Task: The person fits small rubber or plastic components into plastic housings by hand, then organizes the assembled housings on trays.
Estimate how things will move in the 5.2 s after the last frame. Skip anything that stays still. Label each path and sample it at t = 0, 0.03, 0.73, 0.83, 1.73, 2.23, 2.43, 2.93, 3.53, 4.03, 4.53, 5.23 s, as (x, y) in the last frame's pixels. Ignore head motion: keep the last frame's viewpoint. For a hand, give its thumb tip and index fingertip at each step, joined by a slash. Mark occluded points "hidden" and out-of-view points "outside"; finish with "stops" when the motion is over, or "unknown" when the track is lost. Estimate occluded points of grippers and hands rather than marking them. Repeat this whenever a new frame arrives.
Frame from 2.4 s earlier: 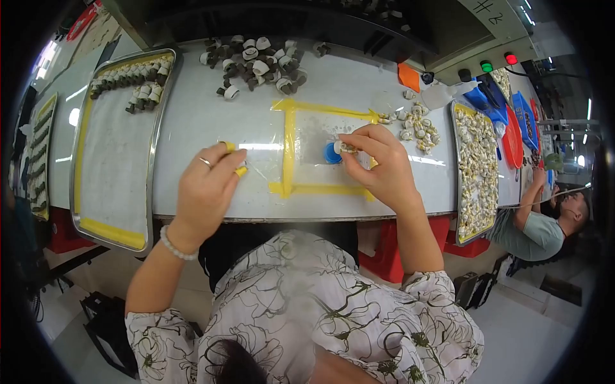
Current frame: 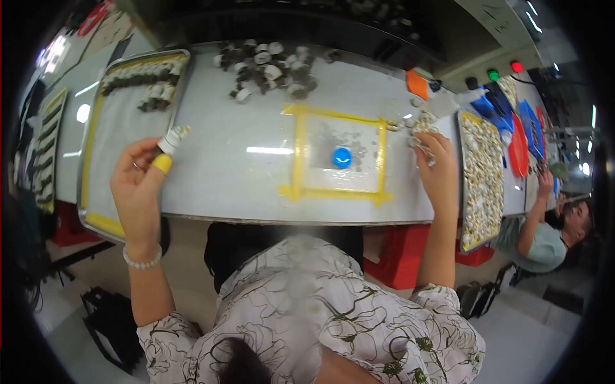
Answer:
white and dark olive housing: (167, 146) (151, 140) (130, 110) (131, 108) (136, 105) stops
small white and gold component: (180, 133) (162, 128) (137, 98) stops
white and dark olive housing: (241, 95) (241, 95) (241, 95) (241, 95) (219, 105) (256, 178) (287, 176) (319, 177) (320, 183) (321, 186) (314, 172) (307, 163)
small white and gold component: hidden hidden (399, 150) (400, 152) (370, 161) (346, 157) (348, 154) (346, 167) (336, 181) (334, 183) (330, 170) (327, 163)
left hand: (171, 169)/(168, 147) (151, 158)/(148, 140) (130, 116)/(130, 103) (137, 112)/(136, 97) (211, 114)/(218, 94) (257, 183)/(262, 164) (282, 181)/(287, 163) (310, 183)/(313, 166) (307, 187)/(314, 172) (310, 188)/(316, 176) (292, 168)/(308, 165) (282, 158)/(306, 162)
right hand: (419, 149)/(417, 137) (419, 149)/(417, 137) (403, 159)/(402, 146) (402, 160)/(403, 148) (372, 171)/(371, 154) (347, 166)/(344, 149) (348, 165)/(346, 147) (344, 181)/(342, 157) (336, 194)/(332, 170) (336, 197)/(331, 173) (332, 182)/(329, 160) (325, 177)/(320, 150)

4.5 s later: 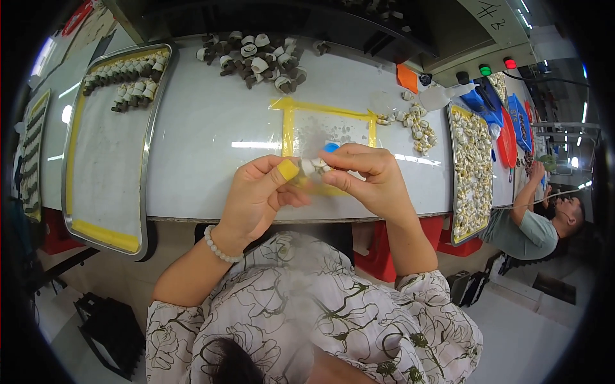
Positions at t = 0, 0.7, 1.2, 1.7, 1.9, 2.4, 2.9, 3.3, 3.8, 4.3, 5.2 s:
white and dark olive housing: (305, 168) (298, 159) (300, 164) (300, 167) (288, 178) (92, 120) (113, 105) stops
small white and gold component: (322, 166) (318, 159) (318, 167) (319, 168) (305, 178) (97, 109) (116, 93) stops
small white and gold component: hidden hidden hidden hidden hidden hidden (380, 146) (366, 163) (365, 161) stops
left hand: (282, 164)/(298, 161) (272, 154)/(296, 158) (276, 160)/(297, 164) (277, 164)/(296, 166) (267, 175)/(285, 170) (93, 130)/(91, 117) (109, 117)/(108, 97) (211, 90)/(211, 60) (230, 98)/(244, 82) (235, 115)/(243, 94) (234, 125)/(261, 104)
right hand: (323, 179)/(320, 156) (316, 174)/(312, 146) (317, 179)/(312, 152) (319, 184)/(314, 154) (322, 194)/(315, 160) (388, 127)/(378, 107) (383, 157)/(383, 142) (370, 172)/(371, 155) (369, 167)/(371, 156) (369, 167)/(371, 158) (368, 166)/(368, 153)

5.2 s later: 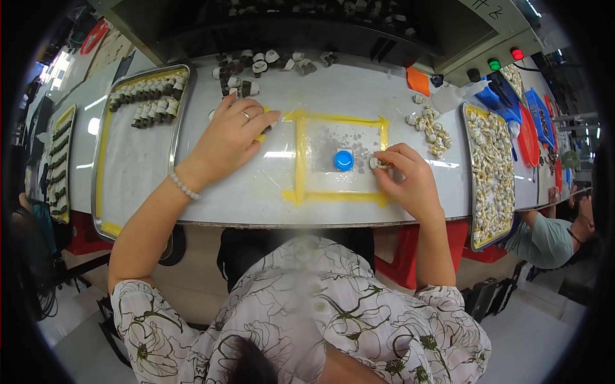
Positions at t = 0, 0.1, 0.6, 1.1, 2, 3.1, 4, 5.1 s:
white and dark olive housing: (268, 126) (272, 129) (269, 173) (267, 173) (315, 183) (315, 188) (134, 119) (130, 122)
small white and gold component: (378, 163) (378, 163) (359, 161) (353, 158) (349, 155) (329, 185) (136, 110) (133, 114)
white and dark olive housing: hidden hidden (225, 136) (225, 136) (225, 136) (225, 136) (225, 136) (232, 151)
small white and gold component: hidden hidden hidden hidden hidden hidden (396, 150) (349, 159)
left hand: (252, 136)/(275, 117) (256, 141)/(278, 120) (262, 193)/(267, 168) (263, 182)/(265, 161) (304, 186)/(311, 170) (299, 193)/(303, 178) (127, 128)/(127, 115) (232, 159)/(225, 143)
right hand: (382, 171)/(381, 158) (381, 171)/(381, 158) (364, 169)/(361, 154) (360, 165)/(354, 151) (356, 166)/(351, 152) (354, 178)/(348, 156) (400, 157)/(396, 142) (355, 167)/(350, 155)

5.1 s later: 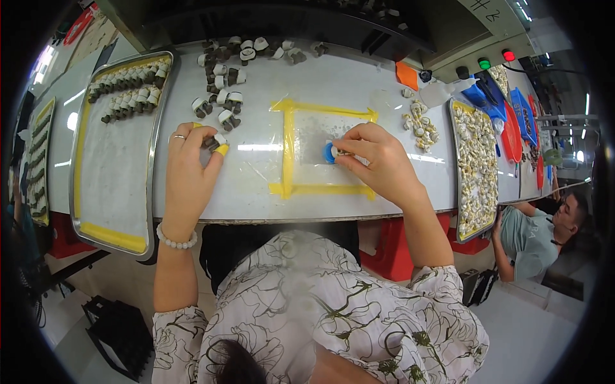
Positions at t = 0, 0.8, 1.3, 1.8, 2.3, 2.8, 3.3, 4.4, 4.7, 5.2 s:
white and dark olive housing: (215, 142) (303, 169) (310, 174) (307, 179) (152, 148) (98, 117) (102, 115) (103, 109) stops
small white and gold component: (337, 151) (339, 153) (325, 169) (321, 175) (162, 135) (102, 107) (107, 103) stops
white and dark olive housing: (229, 120) (229, 120) (229, 120) (229, 120) (229, 120) (229, 120) (229, 120) (226, 132) (283, 157) (306, 167)
small white and gold component: hidden hidden hidden hidden hidden (396, 128) (382, 145) (342, 152) (340, 149) (328, 160)
left hand: (215, 151)/(209, 134) (296, 178)/(300, 156) (297, 179)/(301, 164) (298, 184)/(303, 171) (150, 168)/(142, 147) (97, 122)/(95, 112) (103, 118)/(103, 104) (227, 143)/(225, 122) (275, 167)/(276, 150) (293, 173)/(296, 155)
right hand: (343, 159)/(339, 146) (343, 164)/(340, 145) (329, 181)/(324, 158) (326, 188)/(320, 170) (420, 133)/(411, 119) (403, 135)/(400, 122) (389, 154)/(384, 138) (346, 157)/(340, 145) (345, 155)/(340, 144) (334, 171)/(326, 150)

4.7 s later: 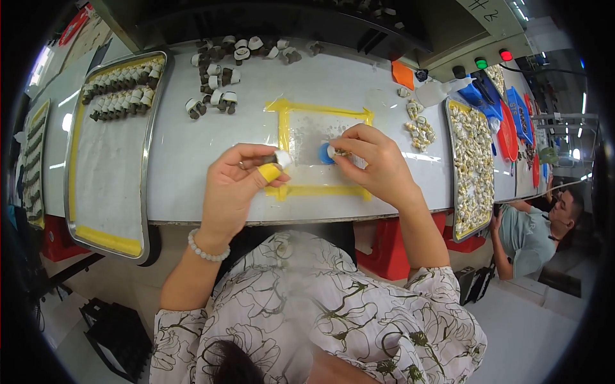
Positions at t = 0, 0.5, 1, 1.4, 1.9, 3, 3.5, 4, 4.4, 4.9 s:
white and dark olive housing: (279, 159) (302, 169) (304, 176) (262, 173) (79, 121) (94, 111) stops
small white and gold component: (336, 151) (325, 163) (318, 172) (280, 167) (82, 112) (96, 103) stops
white and dark olive housing: (195, 108) (195, 108) (195, 108) (195, 108) (195, 108) (195, 108) (191, 127) (268, 180) (302, 172) (303, 176)
small white and gold component: hidden hidden hidden hidden (410, 111) (368, 152) (338, 154) (336, 150) (335, 154) (319, 171)
left hand: (271, 169)/(272, 152) (289, 175)/(292, 157) (293, 181)/(298, 166) (249, 185)/(249, 161) (77, 130)/(75, 118) (177, 124)/(174, 94) (189, 136)/(192, 119) (259, 191)/(268, 165) (288, 176)/(294, 158) (289, 181)/(296, 167)
right hand: (341, 156)/(336, 145) (330, 172)/(323, 152) (324, 183)/(314, 166) (387, 126)/(388, 115) (404, 113)/(409, 104) (372, 160)/(372, 145) (343, 160)/(338, 147) (341, 156)/(335, 145) (341, 162)/(335, 146) (325, 179)/(317, 158)

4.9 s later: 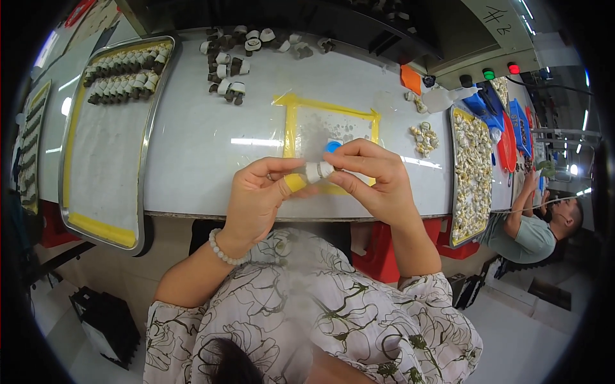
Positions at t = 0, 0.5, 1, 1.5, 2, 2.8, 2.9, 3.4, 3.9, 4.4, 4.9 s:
white and dark olive housing: (309, 173) (311, 177) (108, 120) (89, 100) (91, 94) stops
small white and gold component: (327, 169) (324, 173) (116, 104) (94, 89) stops
white and dark olive housing: (221, 87) (221, 87) (221, 87) (221, 87) (221, 87) (217, 149) (235, 166) (308, 168) (312, 174) (314, 177) (94, 113)
small white and gold component: hidden hidden hidden (389, 139) (380, 152) (340, 150) (339, 150) (344, 157) (327, 171) (325, 173) (102, 102)
left hand: (294, 177)/(302, 163) (301, 182)/(304, 169) (105, 136)/(98, 119) (89, 104)/(88, 89) (149, 100)/(153, 67) (215, 163)/(223, 137) (234, 182)/(240, 157) (297, 176)/(301, 156) (297, 180)/(303, 160) (302, 184)/(309, 168) (91, 129)/(90, 113)
right hand: (332, 178)/(325, 156) (336, 182)/(327, 165) (417, 104)/(414, 92) (394, 146)/(390, 133) (384, 160)/(382, 146) (347, 157)/(343, 146) (348, 156)/(342, 146) (346, 167)/(343, 146) (332, 181)/(325, 159) (340, 180)/(332, 163) (422, 112)/(416, 97)

